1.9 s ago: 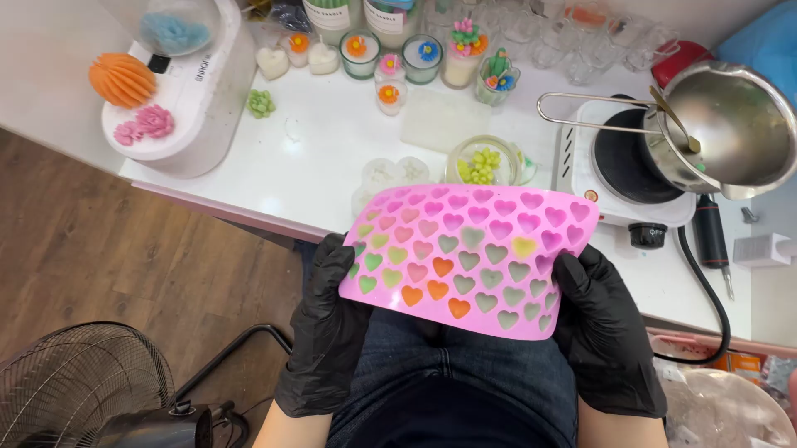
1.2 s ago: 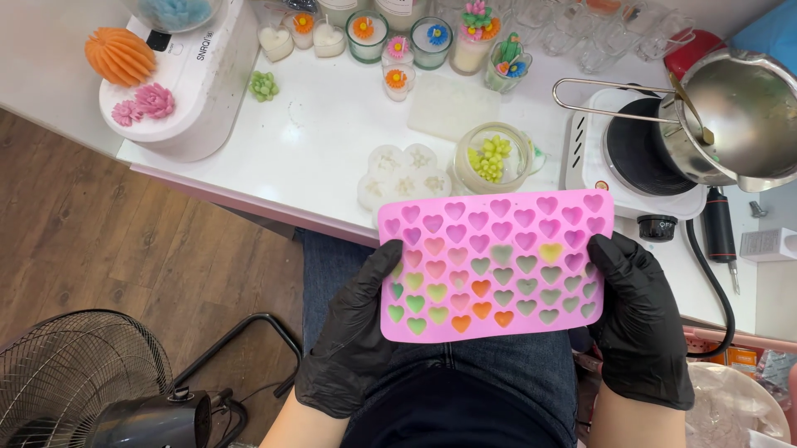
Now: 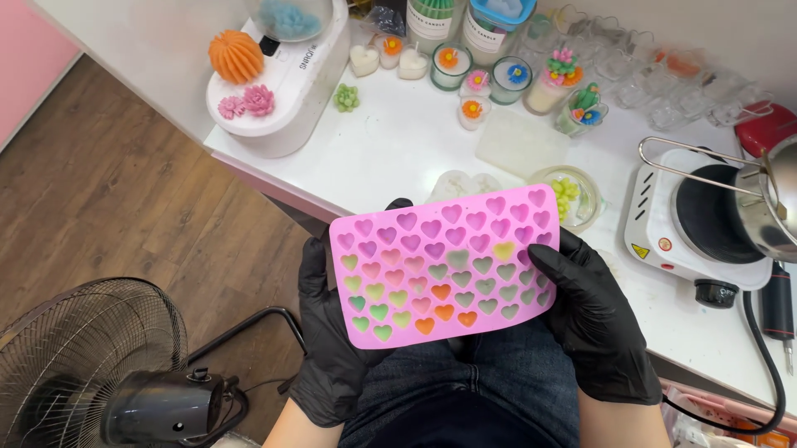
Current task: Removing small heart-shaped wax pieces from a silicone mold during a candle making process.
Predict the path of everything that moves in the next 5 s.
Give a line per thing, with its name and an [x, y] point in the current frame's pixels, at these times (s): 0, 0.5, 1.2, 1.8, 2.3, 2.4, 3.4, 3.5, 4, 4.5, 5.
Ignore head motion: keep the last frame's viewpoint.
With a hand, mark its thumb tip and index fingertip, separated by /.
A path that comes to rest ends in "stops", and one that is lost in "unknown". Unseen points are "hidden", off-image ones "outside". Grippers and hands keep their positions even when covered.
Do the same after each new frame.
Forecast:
dark green wax heart: [357, 304] [407, 340] hidden hidden hidden hidden hidden hidden hidden hidden [446, 189]
green wax heart: [361, 324] hidden hidden hidden hidden hidden hidden hidden hidden hidden [430, 189]
green wax heart: [382, 332] hidden hidden hidden hidden hidden hidden hidden hidden hidden [430, 206]
green wax heart: [379, 312] hidden hidden hidden hidden hidden hidden hidden hidden hidden [449, 207]
pale yellow-green wax heart: [354, 284] hidden hidden hidden hidden hidden hidden hidden hidden hidden [460, 173]
yellow wax heart: [503, 250] [519, 262] hidden hidden hidden hidden hidden hidden hidden hidden hidden
left hand: [315, 247]/[385, 216] [423, 211]/[462, 193] [557, 202]/[553, 176] [570, 220]/[570, 189] [561, 214]/[556, 188] [560, 214]/[556, 188] [539, 224]/[532, 187] [541, 222]/[529, 173] [476, 216]/[506, 213] [514, 237]/[524, 200] [528, 281]/[525, 238]
right hand: [537, 253]/[527, 223] [557, 233]/[536, 217] [598, 206]/[585, 194] [578, 207]/[586, 178] [578, 211]/[575, 195] [579, 210]/[575, 195] [587, 227]/[589, 204] [592, 233]/[599, 202] [575, 326]/[570, 294] [650, 260]/[611, 236] [579, 247]/[572, 204]

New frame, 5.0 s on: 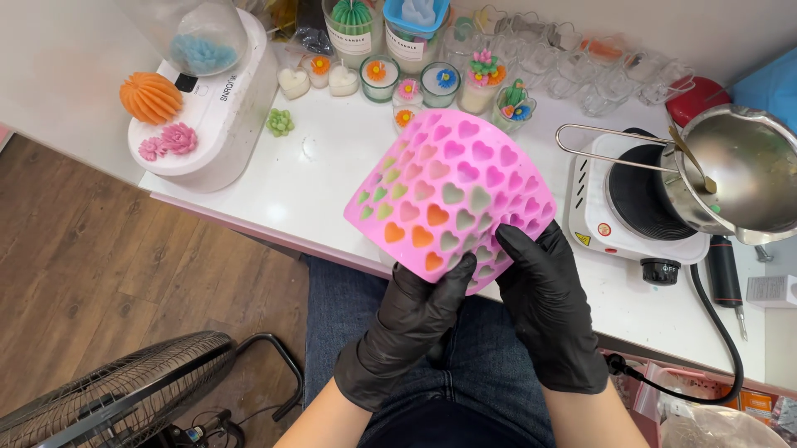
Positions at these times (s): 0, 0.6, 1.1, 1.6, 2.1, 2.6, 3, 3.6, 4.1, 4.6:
dark green wax heart: [380, 194] [358, 209] [341, 220] [398, 239] [468, 228] [542, 275] [554, 277] [555, 271] [564, 278] [573, 279]
green wax heart: [364, 197] [345, 221] [330, 239] [390, 261] [451, 238] [524, 263] [536, 266] [542, 264] stops
green wax heart: [366, 213] [352, 238] [341, 258] [403, 278] [450, 262] [503, 276] [514, 277] [521, 274] [527, 283] [529, 277]
green wax heart: [385, 212] [366, 227] [351, 240] [411, 259] [468, 252] [524, 284] hidden hidden hidden hidden
pale yellow-green wax heart: [391, 177] [368, 192] [350, 204] [407, 222] [489, 219] hidden hidden hidden hidden hidden
left hand: [469, 273]/[462, 231] [422, 318]/[408, 274] [375, 281]/[392, 235] [377, 265]/[430, 225] [428, 233]/[492, 220] [537, 291]/[544, 275] [544, 295]/[544, 264] [538, 292]/[539, 258] [552, 295]/[557, 270] [554, 291]/[561, 271]
right hand: [509, 233]/[505, 191] [444, 280]/[447, 249] [483, 271]/[479, 241] [519, 265]/[534, 246] [597, 355]/[571, 275] [565, 293]/[558, 250] [583, 290]/[588, 254] [554, 292]/[570, 249] [562, 303]/[574, 255] [570, 294]/[576, 254]

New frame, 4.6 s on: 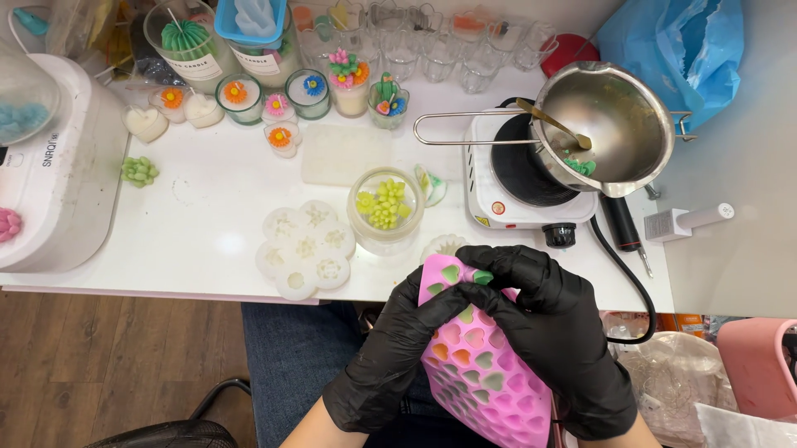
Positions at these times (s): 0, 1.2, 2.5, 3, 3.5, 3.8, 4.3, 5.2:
dark green wax heart: [482, 277] [574, 122] stops
green wax heart: [451, 274] [514, 216] [650, 78] [587, 200] [557, 251] [545, 256] [535, 241] [574, 216]
green wax heart: [436, 289] [491, 239] [594, 107] [543, 220] hidden hidden hidden hidden
green wax heart: hidden hidden hidden [562, 231] [537, 278] [531, 281] [510, 281] [537, 280]
left hand: [462, 297]/[469, 271] [520, 254]/[516, 218] [628, 134]/[588, 117] [584, 248]/[571, 201] [534, 272]/[534, 243] [524, 268]/[518, 253] [503, 257]/[501, 242] [513, 270]/[517, 255]
right hand: [478, 296]/[473, 255] [637, 170]/[661, 140] [658, 154]/[691, 103] [584, 234]/[574, 194] [555, 272]/[555, 234] [549, 282]/[552, 230] [527, 267]/[549, 227] [563, 235]/[556, 217]

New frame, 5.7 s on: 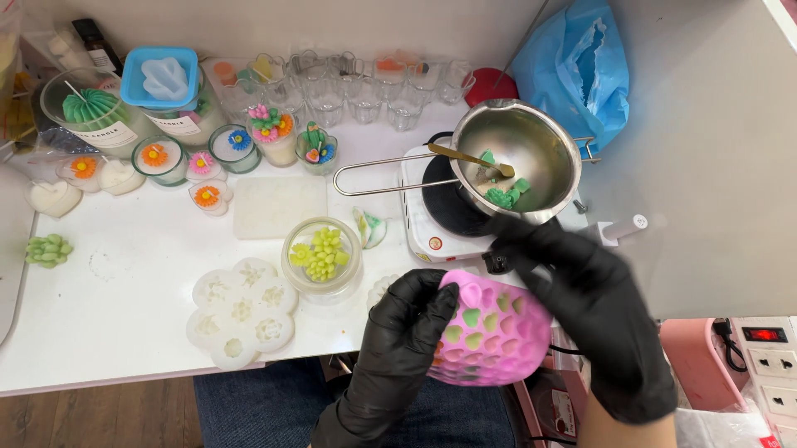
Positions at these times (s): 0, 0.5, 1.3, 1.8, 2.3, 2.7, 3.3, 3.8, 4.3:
green wax heart: [472, 316] [473, 309] [476, 296] [481, 302] [500, 295] [508, 184] [508, 184] hidden hidden
green wax heart: hidden hidden hidden hidden hidden [495, 288] [494, 280] [539, 218] hidden
pale yellow-green wax heart: [503, 301] hidden hidden hidden hidden [506, 267] hidden hidden [508, 217]
left hand: [449, 302]/[451, 284] [473, 306]/[481, 275] [463, 322]/[458, 298] [458, 340]/[453, 311] [466, 343]/[458, 324] [459, 319]/[450, 298] [453, 306]/[445, 287] [476, 258]/[477, 242] [436, 253]/[437, 244]
right hand: [517, 271]/[507, 227] [482, 304]/[481, 270] [476, 325]/[479, 272] [474, 330]/[471, 279] [500, 309]/[497, 244] [542, 203]/[558, 147] [482, 313]/[491, 252] [522, 231]/[517, 199] [561, 170]/[536, 158]

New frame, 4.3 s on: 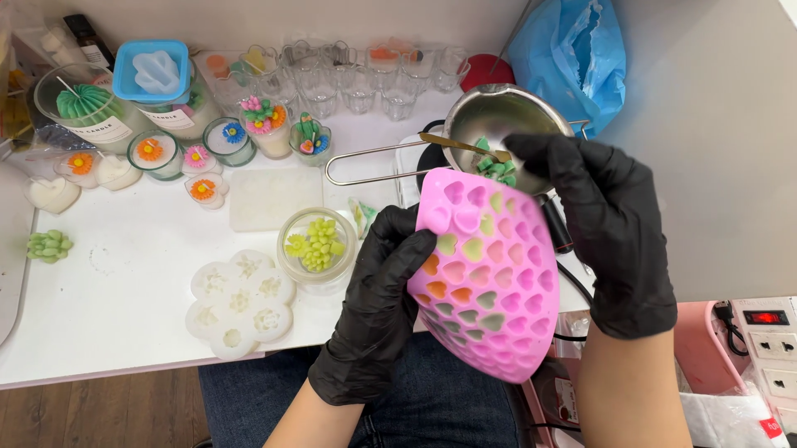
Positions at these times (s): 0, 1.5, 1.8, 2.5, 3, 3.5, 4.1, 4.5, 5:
left hand: [425, 239]/[427, 231] [442, 161]/[448, 169] [452, 157]/[464, 163] [451, 154]/[462, 163] [449, 151]/[457, 157] [447, 156]/[456, 160] [444, 152]/[452, 157] [441, 144]/[455, 149] [442, 150]/[450, 148]
right hand: [550, 152]/[525, 141] [524, 150]/[515, 130] [538, 141]/[531, 116] [545, 145]/[535, 119] [513, 165]/[514, 133] [539, 133]/[543, 114] [531, 160]/[515, 139] [552, 147]/[523, 145] [500, 192]/[472, 160]

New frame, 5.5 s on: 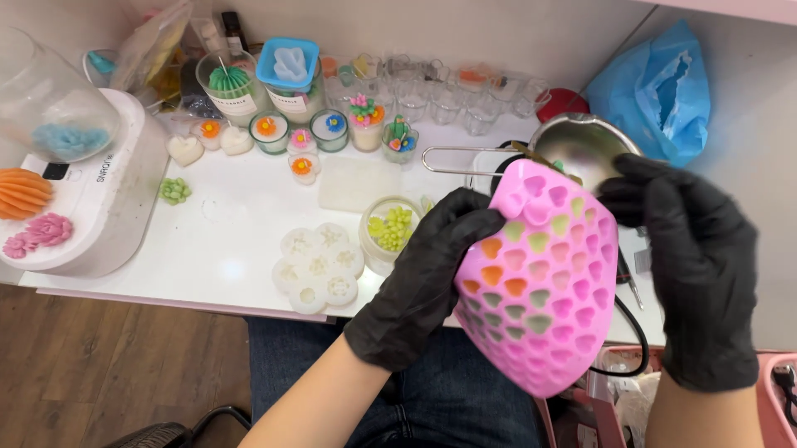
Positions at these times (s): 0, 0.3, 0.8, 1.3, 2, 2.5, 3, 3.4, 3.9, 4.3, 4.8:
pale yellow-green wax heart: [560, 224] [477, 280] [416, 308] [424, 302] [414, 311] [423, 320] [419, 327] [430, 322] [431, 300] [445, 297] [469, 290]
left hand: [493, 219]/[494, 218] [404, 287]/[424, 276] [390, 312]/[384, 296] [374, 317]/[385, 293] [363, 326]/[380, 295] [395, 335]/[400, 309] [403, 339]/[397, 325] [412, 333]/[417, 314] [417, 308]/[417, 299] [425, 313]/[423, 302] [426, 324]/[428, 312]
right hand: [650, 188]/[628, 174] [496, 298]/[485, 274] [432, 328]/[428, 302] [443, 313]/[439, 295] [431, 322]/[426, 301] [444, 331]/[439, 315] [439, 338]/[432, 321] [452, 334]/[450, 313] [430, 326]/[432, 285] [442, 322]/[441, 283] [470, 293]/[459, 280]

